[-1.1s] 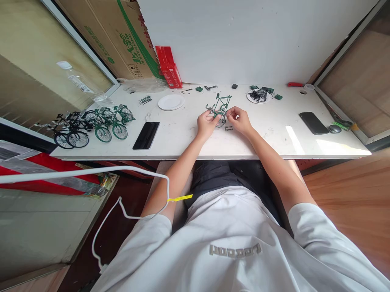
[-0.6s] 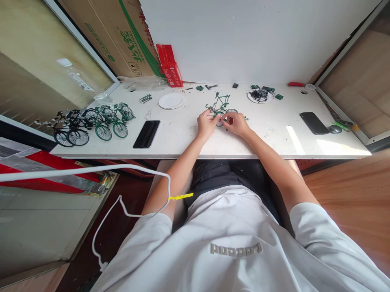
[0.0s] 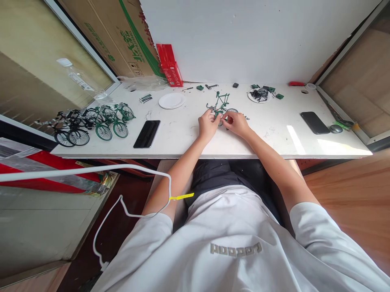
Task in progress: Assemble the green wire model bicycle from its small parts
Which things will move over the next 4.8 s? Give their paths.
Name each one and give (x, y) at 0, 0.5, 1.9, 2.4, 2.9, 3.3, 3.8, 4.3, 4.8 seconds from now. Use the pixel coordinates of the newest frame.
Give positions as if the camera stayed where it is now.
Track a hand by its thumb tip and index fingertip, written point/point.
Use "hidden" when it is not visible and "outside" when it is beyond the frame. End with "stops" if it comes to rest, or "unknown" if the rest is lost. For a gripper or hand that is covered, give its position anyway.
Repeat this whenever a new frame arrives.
left hand: (222, 114)/(218, 111) (225, 114)/(220, 112) (233, 119)/(227, 120) (233, 118)/(228, 118) (232, 118)/(227, 117) (231, 119)/(227, 120) (231, 119)/(228, 120) stops
right hand: (223, 121)/(223, 120) (225, 121)/(226, 121) (230, 123)/(233, 129) (230, 123)/(232, 124) (231, 121)/(234, 127) (231, 124)/(233, 125) (231, 122)/(236, 128) stops

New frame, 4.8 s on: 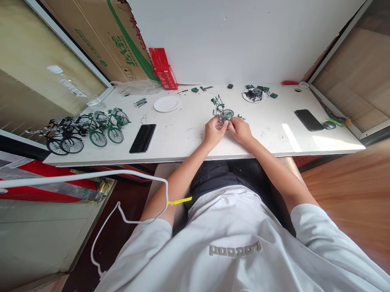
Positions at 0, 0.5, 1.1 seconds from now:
right hand: (227, 122)/(232, 128) (230, 119)/(230, 121) (231, 117)/(228, 115)

